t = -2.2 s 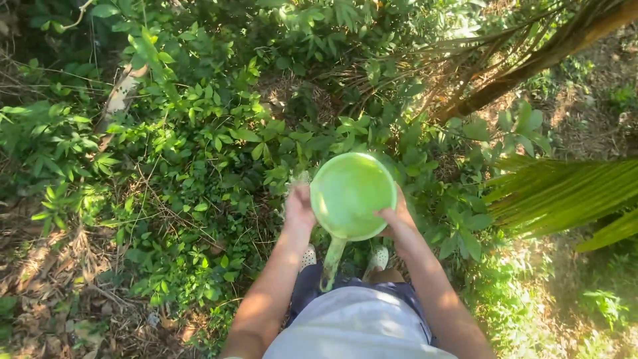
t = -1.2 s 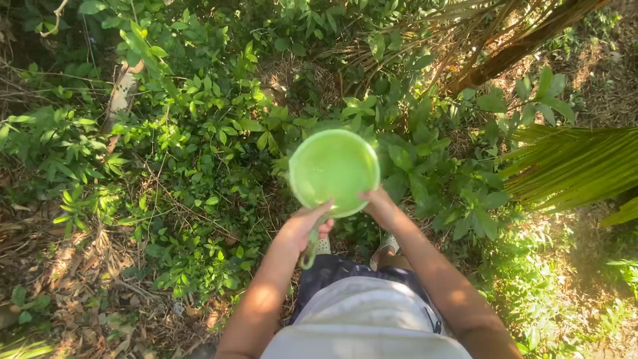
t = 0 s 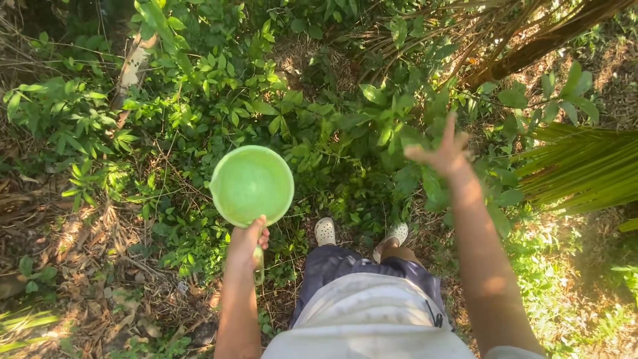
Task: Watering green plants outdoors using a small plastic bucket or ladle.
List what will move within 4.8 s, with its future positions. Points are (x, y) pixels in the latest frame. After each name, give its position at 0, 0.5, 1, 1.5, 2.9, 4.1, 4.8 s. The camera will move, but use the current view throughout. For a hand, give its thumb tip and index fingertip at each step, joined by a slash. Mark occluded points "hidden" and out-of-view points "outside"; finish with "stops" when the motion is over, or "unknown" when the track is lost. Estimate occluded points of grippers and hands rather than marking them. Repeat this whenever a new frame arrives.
green plastic ladle: (252, 186) (320, 175) (353, 167) (387, 164) (306, 169) (356, 168) (359, 173)
left hand: (264, 218)/(265, 218) (324, 211)/(327, 216) (293, 162)/(313, 154) (266, 138)/(275, 155) (312, 205)/(310, 213) (299, 162)/(319, 158) (296, 162)/(311, 154)
right hand: (403, 152)/(440, 113) (363, 172)/(336, 169) (383, 174)/(396, 146) (435, 169)/(411, 156) (396, 113)/(392, 121) (384, 192)/(403, 141) (386, 193)/(406, 151)

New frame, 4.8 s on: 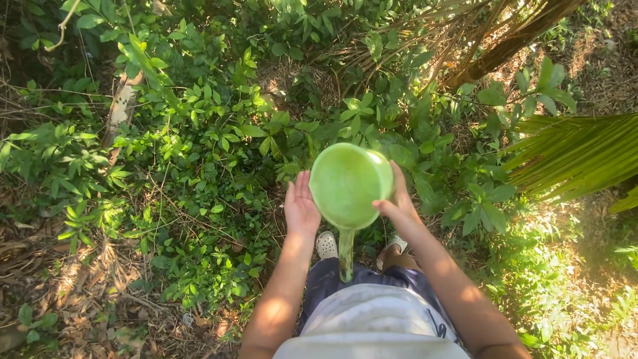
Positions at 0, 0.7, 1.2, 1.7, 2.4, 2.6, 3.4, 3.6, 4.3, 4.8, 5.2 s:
green plastic ladle: (350, 186) (360, 182) (354, 179) (317, 186) (280, 193) (258, 198) (344, 179) (311, 178) (304, 187) (286, 196) (260, 219)
left hand: (288, 182)/(302, 172) (253, 176)/(261, 168) (290, 212)/(303, 209) (313, 221)/(315, 218) (282, 228)/(282, 226) (268, 231)/(267, 230) (335, 213)/(324, 200) (313, 210)/(310, 210) (302, 219)/(294, 213) (289, 226)/(293, 230) (268, 247)/(275, 253)
right hand: (378, 203)/(393, 160) (397, 200)/(393, 168) (390, 192)/(378, 171) (368, 178)/(344, 174) (366, 156)/(363, 151) (412, 149)/(408, 118) (390, 196)/(374, 195) (446, 138)/(447, 142) (380, 197)/(366, 205) (487, 137)/(477, 114) (403, 211)/(407, 186)

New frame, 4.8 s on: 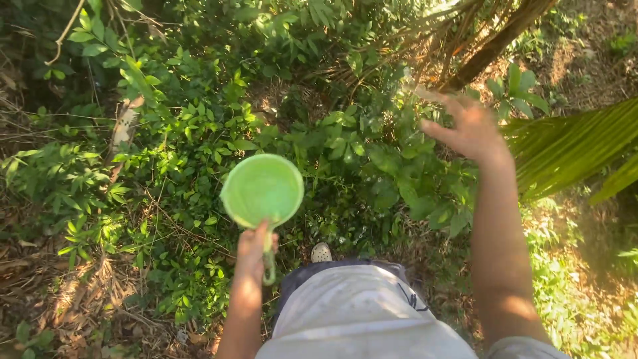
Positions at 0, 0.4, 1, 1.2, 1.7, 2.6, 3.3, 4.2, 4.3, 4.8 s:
green plastic ladle: (262, 192) (238, 216) (334, 169) (327, 163) (379, 171) (280, 173) (235, 200) (268, 194) (259, 201) (310, 200)
left hand: (266, 221)/(271, 226) (246, 242)/(254, 248) (272, 195)/(289, 186) (300, 181)/(319, 172) (243, 159)/(247, 153) (283, 209)/(268, 209) (251, 230)/(252, 228) (283, 224)/(285, 230) (275, 230)/(278, 237) (312, 233)/(314, 238)
right hand: (429, 120)/(425, 104) (374, 202)/(380, 181) (357, 187)/(363, 146) (357, 184)/(357, 145) (398, 190)/(411, 166) (332, 185)/(316, 194) (388, 159)/(424, 140) (398, 137)/(391, 131) (410, 143)/(412, 127) (333, 221)/(326, 195)

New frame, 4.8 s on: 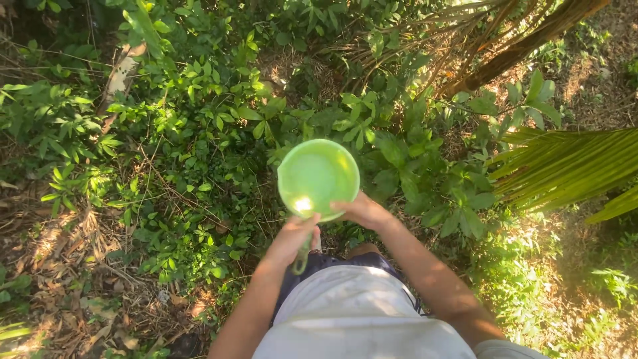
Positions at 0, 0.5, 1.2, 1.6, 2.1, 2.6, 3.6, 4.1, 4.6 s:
green plastic ladle: (318, 182) (311, 173) (378, 175) (323, 162) (326, 168) (218, 185) (440, 211) (542, 273) outside
left hand: (316, 215)/(316, 220) (289, 178)/(304, 167) (211, 168)/(194, 165) (325, 205)/(330, 208) (302, 211)/(288, 194) (241, 221)/(240, 224) (415, 241)/(409, 243) (510, 284)/(497, 283) outside
right hand: (339, 206)/(333, 178) (340, 187)/(339, 156) (386, 200)/(382, 184) (349, 183)/(349, 163) (321, 180)/(319, 160) (387, 172)/(392, 151) (462, 230)/(466, 210) (554, 304)/(563, 289) outside

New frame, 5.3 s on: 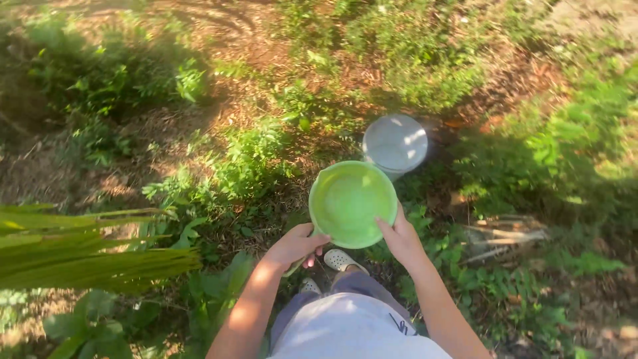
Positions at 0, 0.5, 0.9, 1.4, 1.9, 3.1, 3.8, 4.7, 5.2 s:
green plastic ladle: (353, 204) (370, 241) (384, 209) (427, 193) (423, 150) (398, 133) (385, 151) (402, 145) (399, 104)
left hand: (329, 238)/(324, 243) (340, 265)/(337, 268) (361, 238)/(358, 241) (415, 216)/(407, 223) (406, 170)/(401, 177) (394, 145)/(392, 149) (370, 159)/(373, 152) (391, 151)/(390, 153) (391, 113)/(391, 117)
right hand: (378, 219)/(389, 195) (394, 259)/(411, 233) (406, 224)/(418, 202) (446, 206)/(445, 193) (453, 179)/(451, 169) (416, 166)/(417, 170) (420, 150)/(427, 144) (425, 145)/(427, 146) (420, 152)/(425, 149)

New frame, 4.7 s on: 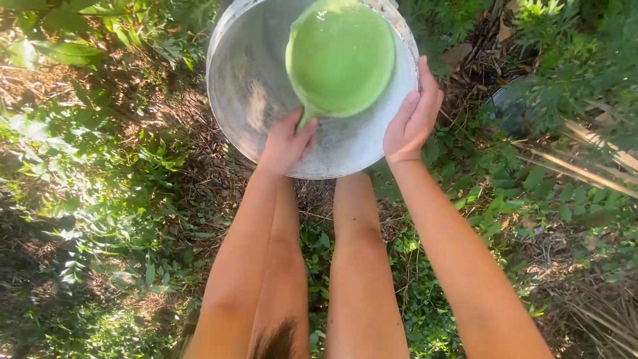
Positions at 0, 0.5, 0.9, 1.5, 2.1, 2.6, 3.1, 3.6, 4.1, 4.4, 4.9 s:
green plastic ladle: (340, 58) (216, 227) hidden hidden outside outside hidden hidden hidden hidden hidden
white plastic bucket: (313, 82) (329, 75) (318, 107) (318, 107) (318, 107) (318, 107) hidden hidden hidden hidden hidden
left hand: (314, 122)/(314, 122) (219, 354)/(232, 338) unknown
right hand: (414, 90)/(424, 59) (402, 102)/(417, 66) (476, 312)/(443, 261) unknown

